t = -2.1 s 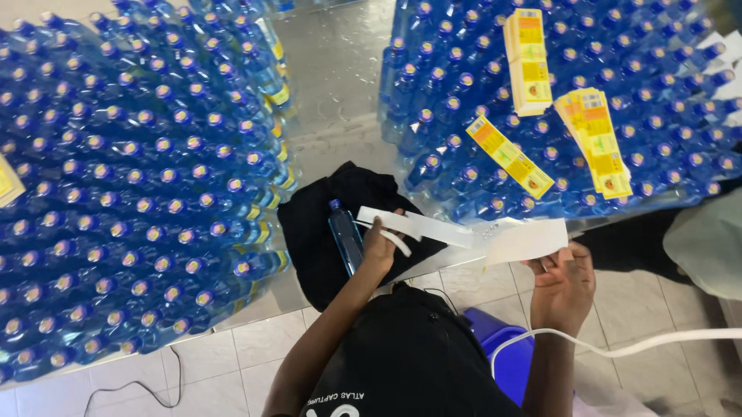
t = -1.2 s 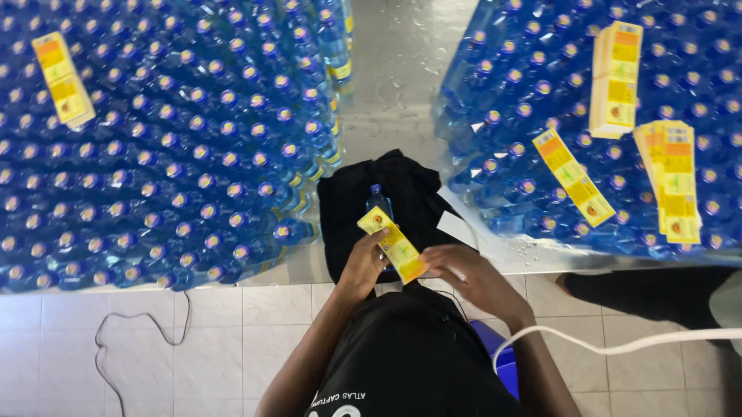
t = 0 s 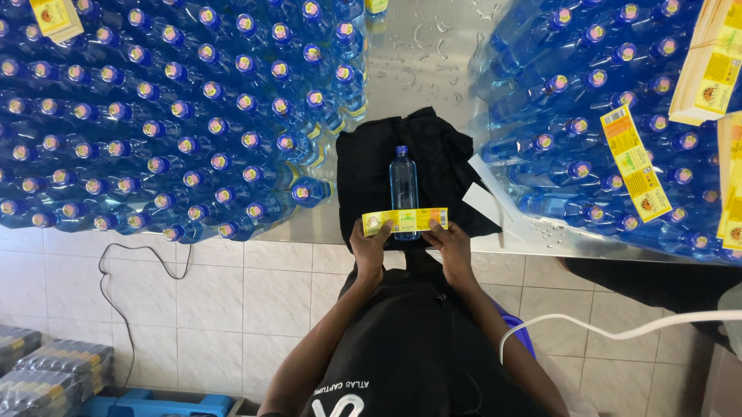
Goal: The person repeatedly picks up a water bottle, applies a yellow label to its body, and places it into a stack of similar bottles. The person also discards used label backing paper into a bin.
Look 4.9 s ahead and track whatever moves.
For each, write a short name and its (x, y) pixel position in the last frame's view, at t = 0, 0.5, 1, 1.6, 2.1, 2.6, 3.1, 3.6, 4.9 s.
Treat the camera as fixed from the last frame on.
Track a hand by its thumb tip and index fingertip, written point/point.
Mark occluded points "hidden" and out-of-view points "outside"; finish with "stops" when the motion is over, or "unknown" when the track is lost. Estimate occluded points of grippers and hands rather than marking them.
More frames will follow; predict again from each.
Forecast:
blue water bottle: (403, 191) (403, 191) (403, 191) (407, 189) (405, 199) (439, 194) (467, 182) (438, 181) hidden
yellow label: (405, 220) (404, 221) (403, 220) (408, 216) (428, 224) (451, 226) (442, 219) (421, 212) hidden
yellow label: (635, 163) (635, 163) (635, 163) (635, 163) (635, 163) (635, 163) (635, 163) (635, 163) (618, 150)
left hand: (396, 230)/(378, 225) (395, 231)/(376, 226) (396, 229)/(376, 223) (388, 221)/(368, 221) (419, 202)/(404, 190) (464, 206)/(430, 187) (464, 228)/(428, 191) (443, 223)/(416, 184) (524, 169)/(525, 128)
right hand: (431, 226)/(434, 230) (431, 227)/(434, 231) (427, 226)/(430, 229) (407, 234)/(446, 220) (431, 256)/(466, 211) (442, 236)/(468, 201) (446, 229)/(456, 194) (418, 225)/(433, 190) (610, 198)/(629, 184)

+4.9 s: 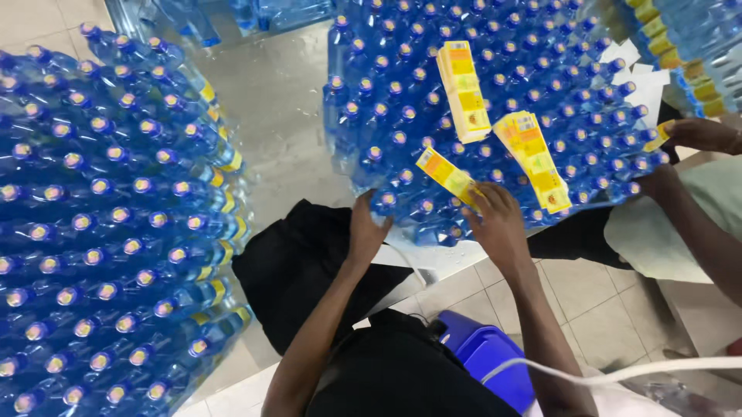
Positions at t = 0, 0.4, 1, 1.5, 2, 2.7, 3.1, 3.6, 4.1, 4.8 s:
blue water bottle: (384, 206) (318, 247) (310, 288) stops
yellow label: (450, 177) (441, 192) (352, 267) (331, 273) (333, 278) (341, 283) (344, 291) (354, 294) (324, 293) (341, 283)
left hand: (396, 219)/(379, 190) (316, 246)/(292, 243) (303, 271)/(316, 257) (326, 286)/(323, 277) (327, 287)/(327, 278) (334, 289)/(332, 275) (337, 290)/(341, 284) (340, 290)/(342, 284) (307, 282)/(306, 273) (331, 288)/(314, 277)
right hand: (464, 215)/(469, 200) (473, 220)/(470, 209) (384, 278)/(374, 263) (328, 293)/(327, 268) (333, 297)/(330, 280) (346, 295)/(343, 284) (347, 294)/(341, 282) (361, 274)/(355, 273) (393, 272)/(385, 261) (359, 275)/(353, 277)

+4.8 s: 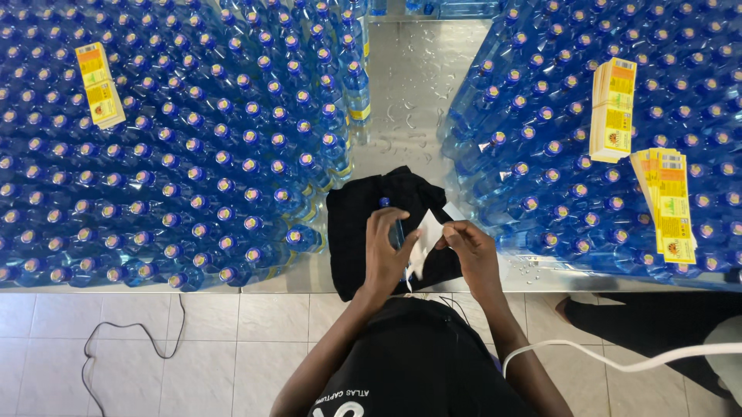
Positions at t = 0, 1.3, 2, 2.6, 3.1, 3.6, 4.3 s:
yellow label: (425, 240) (439, 227) (559, 284) (497, 263) (390, 253) (395, 264) (395, 268)
white backing paper strip: hidden (416, 241) (415, 224) (455, 241) stops
left hand: (420, 236)/(410, 220) (400, 212)/(417, 217) (410, 210)/(417, 223) (430, 246)/(443, 273) (385, 250)/(391, 251) (384, 268)/(381, 271) (386, 272)/(379, 280)
right hand: (448, 236)/(440, 237) (469, 245)/(461, 248) (616, 319)/(605, 317) (525, 278)/(519, 280) (434, 291)/(425, 285) (420, 270)/(422, 267) (415, 269)/(420, 268)

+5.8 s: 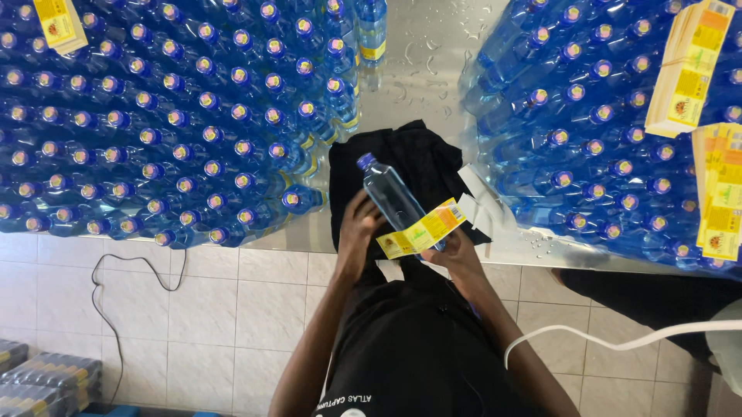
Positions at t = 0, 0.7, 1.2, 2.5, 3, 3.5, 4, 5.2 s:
blue water bottle: (397, 202) (394, 191) (416, 172) (377, 62) hidden hidden hidden (370, 53)
yellow label: (421, 229) (420, 224) (413, 211) hidden hidden hidden hidden (372, 76)
blue water bottle: hidden hidden hidden hidden hidden (555, 169) (551, 185) (408, 217)
yellow label: hidden hidden hidden hidden hidden hidden (718, 194) (435, 197)
left hand: (374, 228)/(366, 197) (416, 203)/(385, 184) (430, 193)/(393, 145) (395, 221)/(361, 181) (434, 160)/(450, 135) (512, 162)/(504, 118) (534, 205)/(551, 173) (393, 182)/(403, 174)
right hand: (421, 263)/(436, 227) (415, 237)/(436, 201) (397, 219)/(405, 186) (356, 87)/(378, 56) (466, 146)/(459, 122) (576, 220)/(567, 191) (692, 261)/(707, 233) (464, 226)/(466, 212)

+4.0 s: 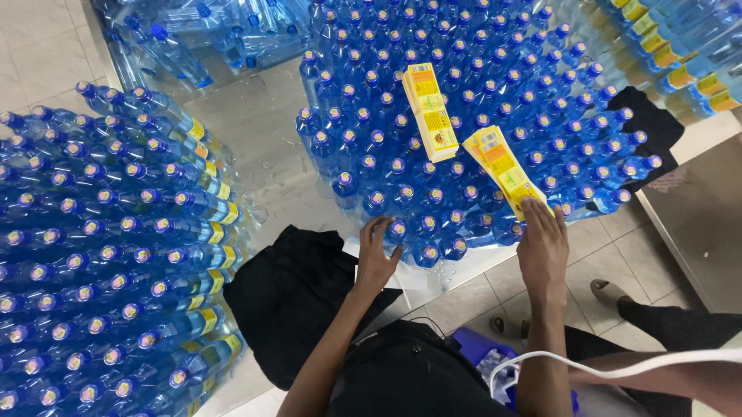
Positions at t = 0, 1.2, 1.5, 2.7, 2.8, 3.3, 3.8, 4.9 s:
blue water bottle: (394, 235) (307, 308) stops
yellow label: (510, 176) (314, 294) (301, 303) (285, 319) (286, 320) (306, 322) (285, 334) (347, 312)
left hand: (404, 250)/(396, 221) (267, 306)/(279, 289) (266, 310)/(271, 302) (291, 322)/(293, 317) (291, 322)/(294, 317) (301, 321)/(304, 314) (283, 321)/(254, 297) (327, 312)/(332, 299)
right hand: (531, 231)/(523, 207) (352, 304)/(350, 290) (332, 311)/(333, 287) (292, 329)/(285, 314) (295, 328)/(289, 315) (310, 308)/(308, 301) (339, 309)/(335, 300) (336, 316)/(332, 310)

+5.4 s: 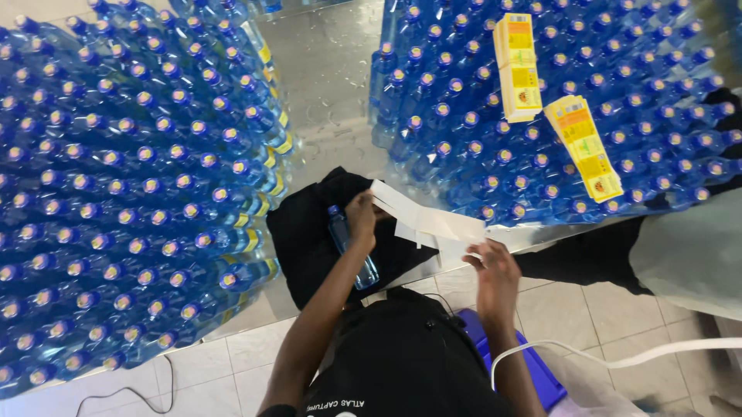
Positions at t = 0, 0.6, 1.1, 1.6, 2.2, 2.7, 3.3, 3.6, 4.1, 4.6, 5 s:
blue water bottle: (351, 247) (351, 247) (351, 247) (351, 247) (351, 247) (351, 247) (347, 238) (345, 243) (322, 254) (326, 248) (360, 216)
yellow label: (446, 226) (422, 232) (344, 259) (359, 265) (360, 269) (359, 268) (358, 264) (368, 262) (350, 256) (357, 265) (362, 247)
white backing paper strip: (392, 199) (402, 216) (402, 216) (402, 216) (402, 216) (402, 216) (402, 216) (402, 216) (402, 216) (402, 216) hidden
left hand: (372, 195)/(376, 194) (376, 211)/(390, 225) (331, 265)/(332, 260) (346, 272)/(348, 275) (348, 279)/(345, 287) (349, 277)/(343, 286) (357, 272)/(350, 280) (325, 277)/(343, 276) (329, 249)/(309, 252) (347, 255)/(316, 246) (373, 266)/(336, 239)
right hand: (485, 254)/(484, 249) (435, 262)/(433, 253) (394, 260)/(384, 258) (379, 263)/(381, 261) (375, 263)/(382, 263) (375, 262)/(383, 263) (362, 276)/(388, 258) (370, 282)/(386, 255) (370, 282)/(375, 251) (350, 285)/(356, 238) (361, 260)/(367, 224)

